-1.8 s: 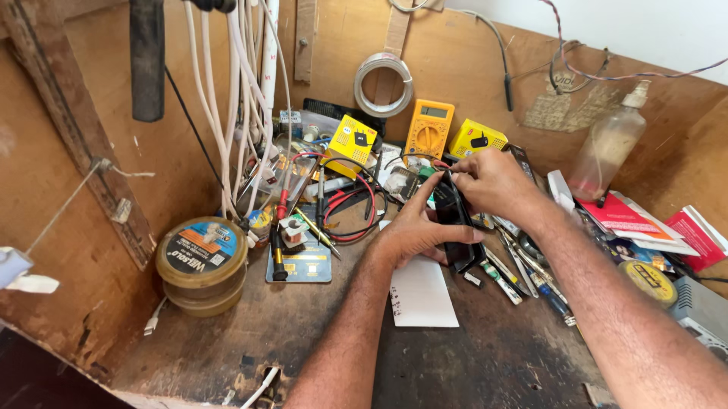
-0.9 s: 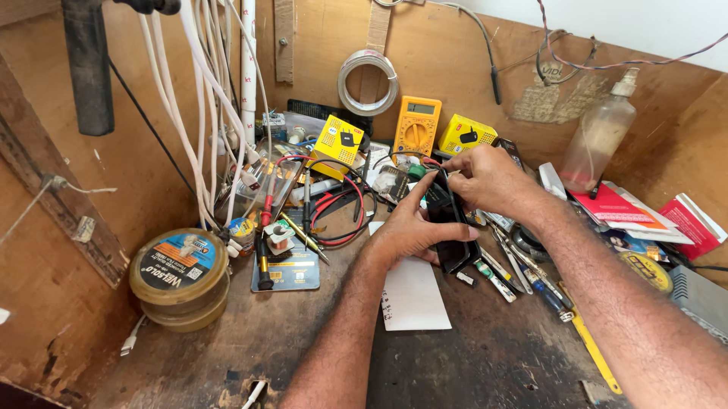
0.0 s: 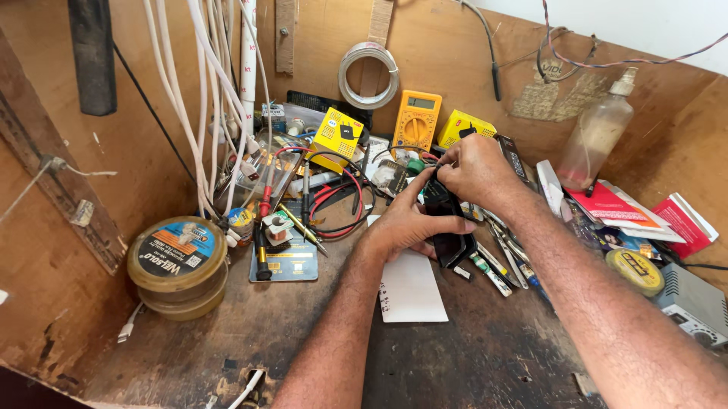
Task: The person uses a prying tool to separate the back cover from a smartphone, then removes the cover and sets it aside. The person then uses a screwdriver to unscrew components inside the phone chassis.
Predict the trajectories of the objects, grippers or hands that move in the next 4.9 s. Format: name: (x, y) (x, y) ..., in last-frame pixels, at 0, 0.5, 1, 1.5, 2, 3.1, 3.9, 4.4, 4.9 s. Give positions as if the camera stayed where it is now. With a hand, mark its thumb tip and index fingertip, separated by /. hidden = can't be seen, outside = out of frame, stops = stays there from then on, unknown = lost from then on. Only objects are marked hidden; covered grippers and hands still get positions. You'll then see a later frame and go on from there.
black smartphone body: (444, 216) (440, 201) (438, 202) (466, 224) (438, 217) (437, 218) (434, 209) (410, 193) (450, 240)
black phone back cover: (455, 216) (449, 199) (439, 199) (469, 183) (482, 197) (494, 229) (482, 226) (478, 226) (486, 225)
left hand: (467, 232)/(438, 171) (451, 209)/(416, 163) (428, 192)/(430, 168) (462, 221)/(450, 182) (423, 186)/(442, 188) (447, 215)/(441, 188) (441, 197)/(439, 189) (411, 174)/(403, 164) (434, 196)/(423, 216)
right hand: (446, 172)/(441, 165) (475, 171)/(467, 169) (461, 228)/(462, 206) (505, 214)/(501, 205) (520, 222)/(504, 222) (512, 229)/(549, 220) (492, 225)/(502, 212) (431, 247)/(448, 258) (476, 217)/(464, 220)

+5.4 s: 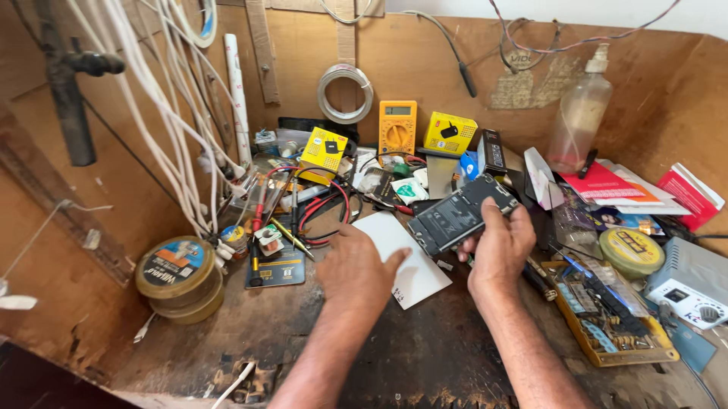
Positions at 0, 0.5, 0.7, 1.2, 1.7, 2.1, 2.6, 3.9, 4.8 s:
black smartphone body: (461, 215) (447, 219) (404, 243) (404, 237) (401, 246) (407, 251) stops
black phone back cover: (463, 215) (463, 215) (463, 215) (463, 215) (463, 215) (463, 215) (463, 215) (465, 200) (471, 202)
white paper slip: (400, 257) (353, 223) (338, 200) (361, 243) (361, 240) (367, 242) (364, 247) (355, 242) (357, 245)
left hand: (404, 254)/(347, 238) (345, 221)/(323, 202) (332, 209)/(307, 175) (363, 248)/(345, 238) (391, 270)/(379, 243) (403, 272)/(388, 241) (397, 280)/(377, 253) (394, 289)/(370, 241) (399, 287)/(375, 242)
right hand: (487, 198)/(483, 202) (472, 205)/(478, 196) (428, 223)/(437, 205) (418, 226)/(425, 221) (420, 233)/(429, 232) (429, 230)/(433, 229) (461, 215)/(464, 215) (459, 210)/(467, 199) (468, 210)/(472, 206)

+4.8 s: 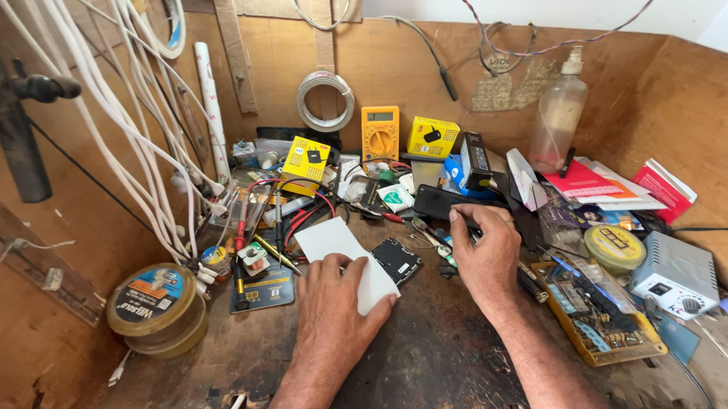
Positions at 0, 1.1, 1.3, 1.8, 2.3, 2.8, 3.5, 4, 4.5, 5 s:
left hand: (390, 300)/(362, 254) (390, 294)/(362, 257) (394, 300)/(356, 255) (392, 298)/(355, 257) (394, 298)/(357, 258) (393, 299)/(358, 256) (390, 271)/(354, 251) (345, 280)/(347, 251) (314, 273)/(320, 249) (285, 273)/(290, 266)
right hand: (454, 215)/(458, 211) (442, 219)/(445, 216) (457, 210)/(459, 203) (458, 254)/(463, 251) (474, 255)/(475, 249) (516, 227)/(523, 223) (496, 230)/(502, 231) (393, 244)/(398, 231) (432, 223)/(439, 216) (418, 231)/(423, 229)

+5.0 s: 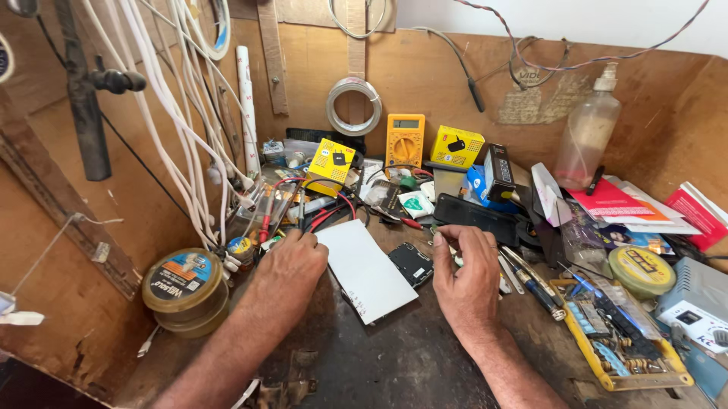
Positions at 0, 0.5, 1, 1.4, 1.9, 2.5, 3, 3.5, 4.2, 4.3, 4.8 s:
black smartphone body: (404, 268) (404, 268) (404, 268) (404, 268) (378, 293) (384, 288) (394, 299) (391, 291) (388, 286) (377, 270) (410, 267)
white paper slip: (365, 270) (365, 270) (365, 270) (388, 254) (386, 253) (382, 238) (384, 241) (386, 239) (360, 233) (340, 226) (361, 237)
left hand: (306, 268)/(312, 262) (303, 265)/(311, 258) (348, 282)/(345, 269) (341, 268)/(363, 246) (382, 328)/(364, 265) (367, 301)/(346, 274) (412, 292)/(361, 254) (408, 291)/(372, 248) (381, 243)/(380, 241) (361, 233)/(359, 228) (376, 244)/(375, 235)
right hand: (438, 238)/(443, 237) (436, 240)/(441, 241) (436, 239)/(441, 239) (425, 244)/(432, 244) (403, 261)/(417, 253) (399, 272)/(416, 255) (414, 264)/(427, 248) (418, 261)/(429, 242) (410, 258)/(414, 243) (423, 248)/(427, 239) (394, 273)/(398, 239)

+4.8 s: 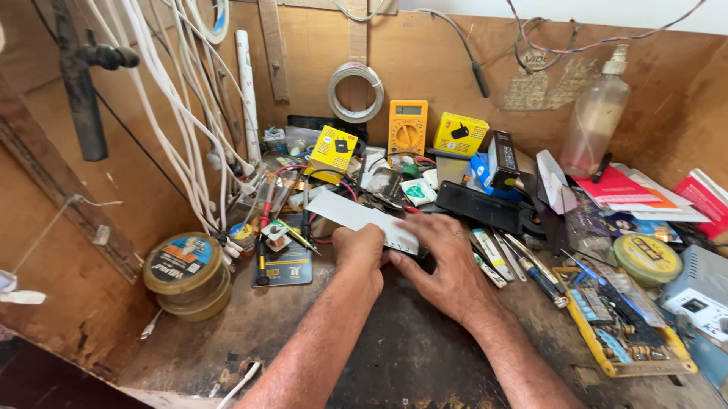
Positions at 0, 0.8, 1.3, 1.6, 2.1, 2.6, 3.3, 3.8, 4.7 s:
black smartphone body: (412, 252) (422, 250) (412, 259) (412, 259) (412, 259) (384, 232) (384, 238) (384, 238) (389, 248)
white paper slip: (363, 223) (366, 225) (367, 228) (374, 228) (389, 125) (378, 171) stops
yellow-green precision screwdriver: (300, 239) hidden hidden hidden hidden hidden hidden (396, 210) (473, 217)
left hand: (378, 230)/(377, 220) (302, 247)/(309, 240) (306, 250)/(314, 239) (340, 243)/(348, 226) (364, 160)/(361, 160) (298, 215)/(295, 214) (295, 248)/(308, 242) (372, 178)/(367, 177) (407, 276)/(402, 226)
right hand: (396, 257)/(400, 224) (399, 253)/(409, 226) (417, 233)/(425, 223) (407, 244)/(417, 223) (441, 219)/(450, 213) (393, 262)/(408, 227) (414, 239)/(426, 226) (414, 231)/(427, 201) (494, 207)/(498, 211)

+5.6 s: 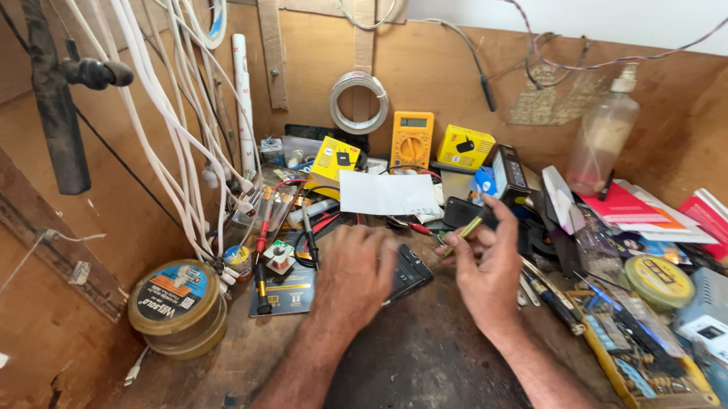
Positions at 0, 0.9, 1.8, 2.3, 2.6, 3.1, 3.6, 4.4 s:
black smartphone body: (400, 275) (395, 261) stops
yellow-green precision screwdriver: (464, 232) (447, 230) (436, 225) stops
left hand: (394, 245)/(388, 237) (404, 275)/(386, 229) stops
right hand: (455, 234)/(487, 193) (438, 232)/(466, 193) (425, 238)/(446, 188) (423, 236)/(443, 192) (420, 234)/(442, 190) (426, 237)/(443, 191) stops

